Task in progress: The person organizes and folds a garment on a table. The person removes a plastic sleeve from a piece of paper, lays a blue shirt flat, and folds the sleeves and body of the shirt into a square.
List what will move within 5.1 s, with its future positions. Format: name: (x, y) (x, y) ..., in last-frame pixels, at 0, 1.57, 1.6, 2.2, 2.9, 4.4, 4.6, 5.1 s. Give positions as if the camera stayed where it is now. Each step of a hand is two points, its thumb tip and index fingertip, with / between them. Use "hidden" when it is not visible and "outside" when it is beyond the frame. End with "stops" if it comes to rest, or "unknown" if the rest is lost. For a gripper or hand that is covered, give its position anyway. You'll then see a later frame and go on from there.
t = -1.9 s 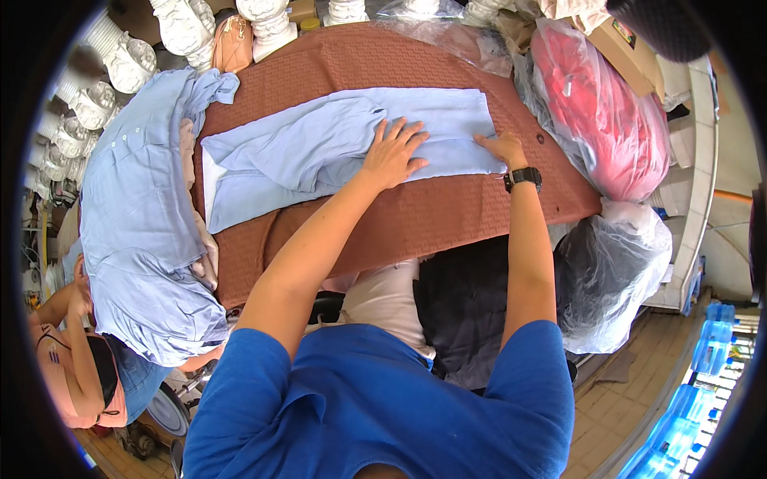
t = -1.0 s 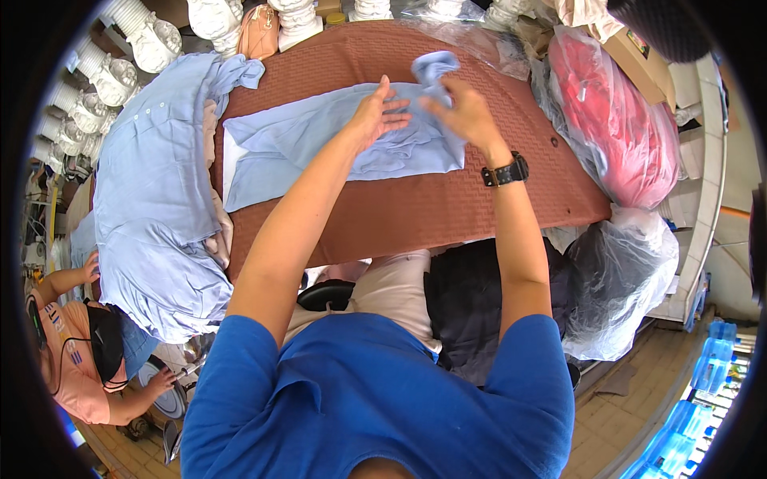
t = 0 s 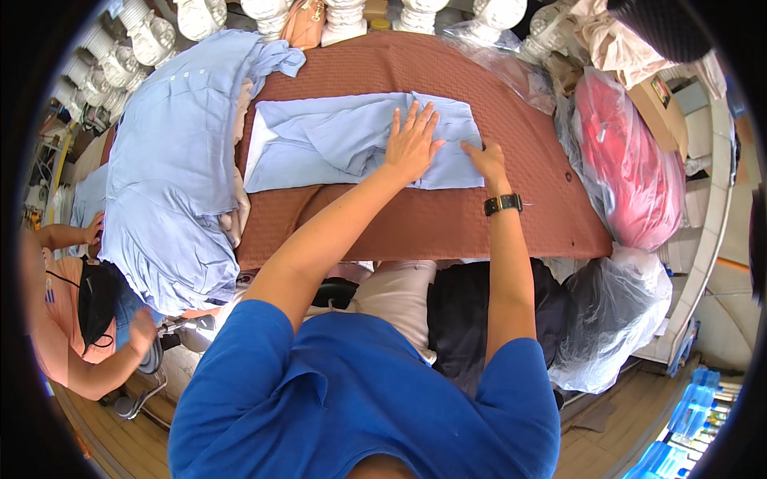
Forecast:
light blue buttoned shirt with tag: (355, 140) (304, 132) (303, 135) (311, 137) (302, 140) (303, 140) (311, 134) (330, 118)
left hand: (441, 143)/(434, 114) (280, 117)/(275, 98) (275, 124)/(264, 102) (266, 139)/(266, 121) (260, 133)/(257, 137) (262, 150)/(264, 158) (246, 136)/(256, 134) (297, 123)/(284, 96)
right hand: (463, 144)/(476, 144) (361, 125)/(372, 105) (357, 128)/(368, 108) (354, 132)/(372, 108) (341, 141)/(352, 118) (277, 184)/(267, 158) (283, 154)/(275, 131) (358, 62)/(357, 66)

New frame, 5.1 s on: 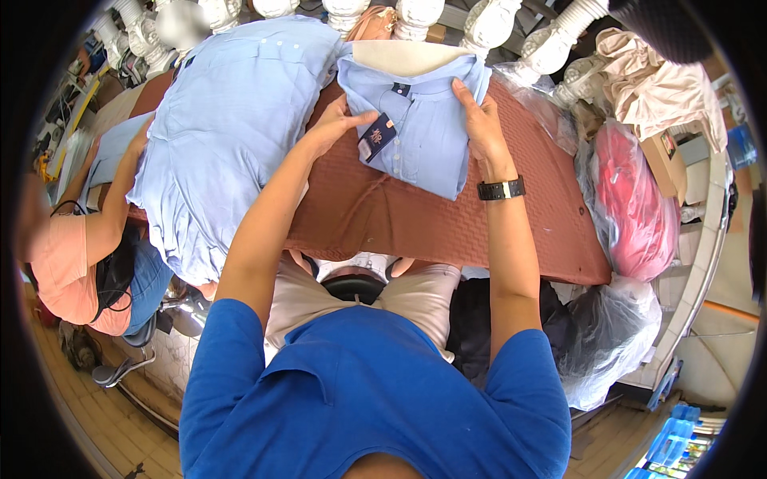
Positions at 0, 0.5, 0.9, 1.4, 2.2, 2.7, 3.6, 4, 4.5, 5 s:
light blue buttoned shirt with tag: (411, 123) (397, 189) (391, 192) (392, 195) (391, 197) (386, 194) (395, 194) stops
left hand: (380, 120)/(363, 93) (372, 138)/(358, 118) (345, 140)/(357, 127) (359, 132)/(356, 129) (372, 125)/(376, 122) (346, 126)/(348, 120) (389, 256)/(388, 250) (376, 255)/(376, 249) (372, 254)/(379, 247) (394, 260)/(384, 262)
right hand: (454, 84)/(446, 86) (433, 149)/(430, 153) (436, 144)/(447, 137) (437, 137)/(438, 136) (437, 133)/(435, 133) (434, 136)/(436, 132) (410, 252)/(408, 255) (412, 255)/(410, 258) (410, 254)/(411, 257) (405, 256)/(405, 256)

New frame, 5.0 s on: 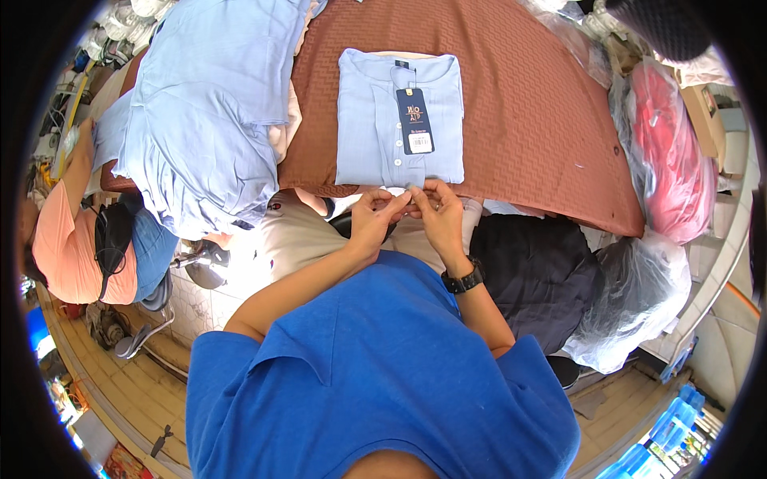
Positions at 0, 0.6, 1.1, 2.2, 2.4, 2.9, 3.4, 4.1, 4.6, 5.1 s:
light blue buttoned shirt with tag: (400, 120) (401, 120) (402, 119) (397, 113) (396, 113) (396, 110) (400, 117) (397, 113) (434, 63) (430, 107)
left hand: (402, 192)/(392, 194) (383, 190)/(378, 188) (362, 183)/(339, 176) (356, 153)/(355, 152) (382, 187)/(360, 179) (377, 174)/(370, 175) (356, 104)/(334, 108) (378, 81)/(385, 84) (475, 100)/(515, 84) (404, 122)/(412, 104)
right hand: (414, 188)/(415, 187) (418, 189)/(420, 186) (409, 188)/(400, 165) (408, 169)/(395, 148) (413, 162)/(398, 141) (412, 160)/(395, 138) (434, 115)/(451, 94) (428, 103)/(446, 93) (514, 71)/(479, 60) (512, 97)/(516, 93)

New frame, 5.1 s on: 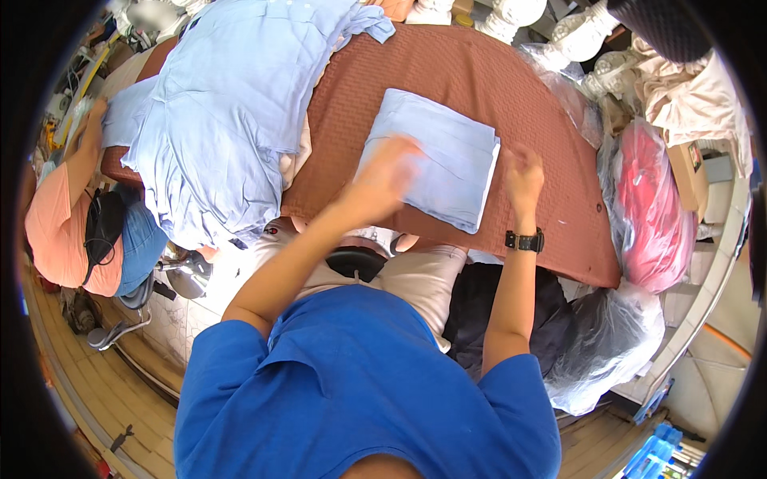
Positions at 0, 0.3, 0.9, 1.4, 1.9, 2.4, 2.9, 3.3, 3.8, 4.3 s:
left hand: (406, 169)/(416, 154) (370, 139)/(372, 128) (362, 149)/(363, 141) (353, 154)/(361, 148) (369, 136)/(360, 125) (358, 149)/(359, 140) (358, 145)/(359, 141) (385, 138)/(372, 106) (426, 170)/(434, 134) (461, 228)/(471, 213)
right hand: (506, 152)/(510, 148) (400, 140)/(403, 131) (396, 156)/(391, 151) (482, 156)/(488, 162) (481, 156)/(488, 165) (484, 166)/(488, 175) (484, 169)/(490, 177) (484, 167)/(490, 175) (480, 182)/(486, 187) (479, 212)/(476, 218)

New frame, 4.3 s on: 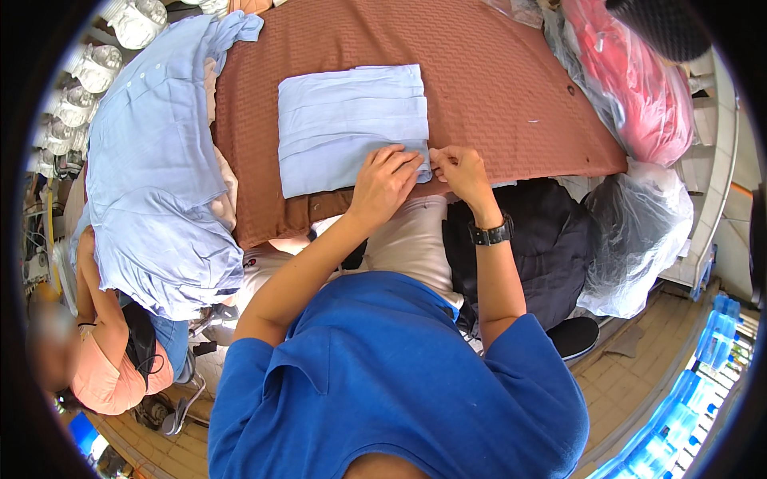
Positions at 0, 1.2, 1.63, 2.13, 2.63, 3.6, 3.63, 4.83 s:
light blue buttoned shirt with tag: (355, 128) (351, 129) (351, 129) (351, 129) (354, 129) (342, 112) (346, 112) (340, 147)
left hand: (418, 180)/(422, 159) (326, 125)/(320, 99) (339, 153)/(337, 147) (315, 144)/(314, 138) (307, 121)/(292, 127) (274, 129)/(268, 110) (274, 132)/(267, 118) (270, 147)/(274, 141)
right hand: (433, 153)/(435, 160) (379, 117)/(393, 89) (382, 126)/(379, 116) (426, 84)/(430, 90) (408, 116)/(426, 120) (419, 95)/(413, 78) (420, 91)/(413, 71) (334, 139)/(330, 104)

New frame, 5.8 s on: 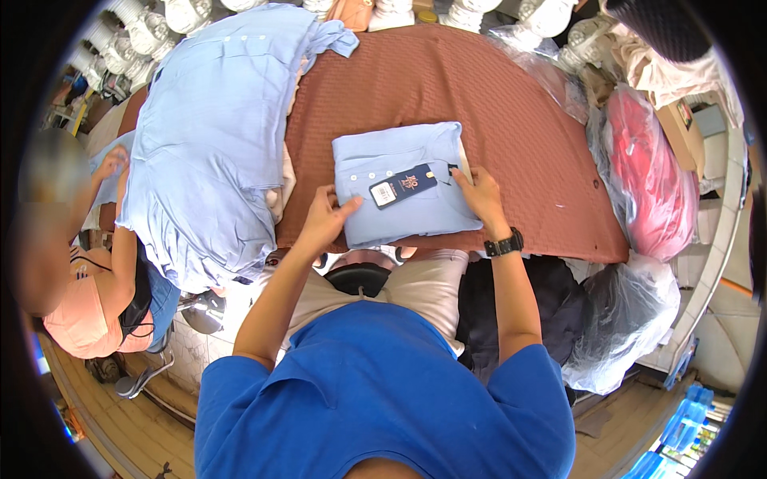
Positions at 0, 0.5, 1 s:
left hand: (360, 197)/(342, 188) (367, 234)/(365, 228) (360, 244)/(359, 233)
right hand: (457, 167)/(468, 175) (463, 195)/(475, 192) (472, 204)/(480, 209)

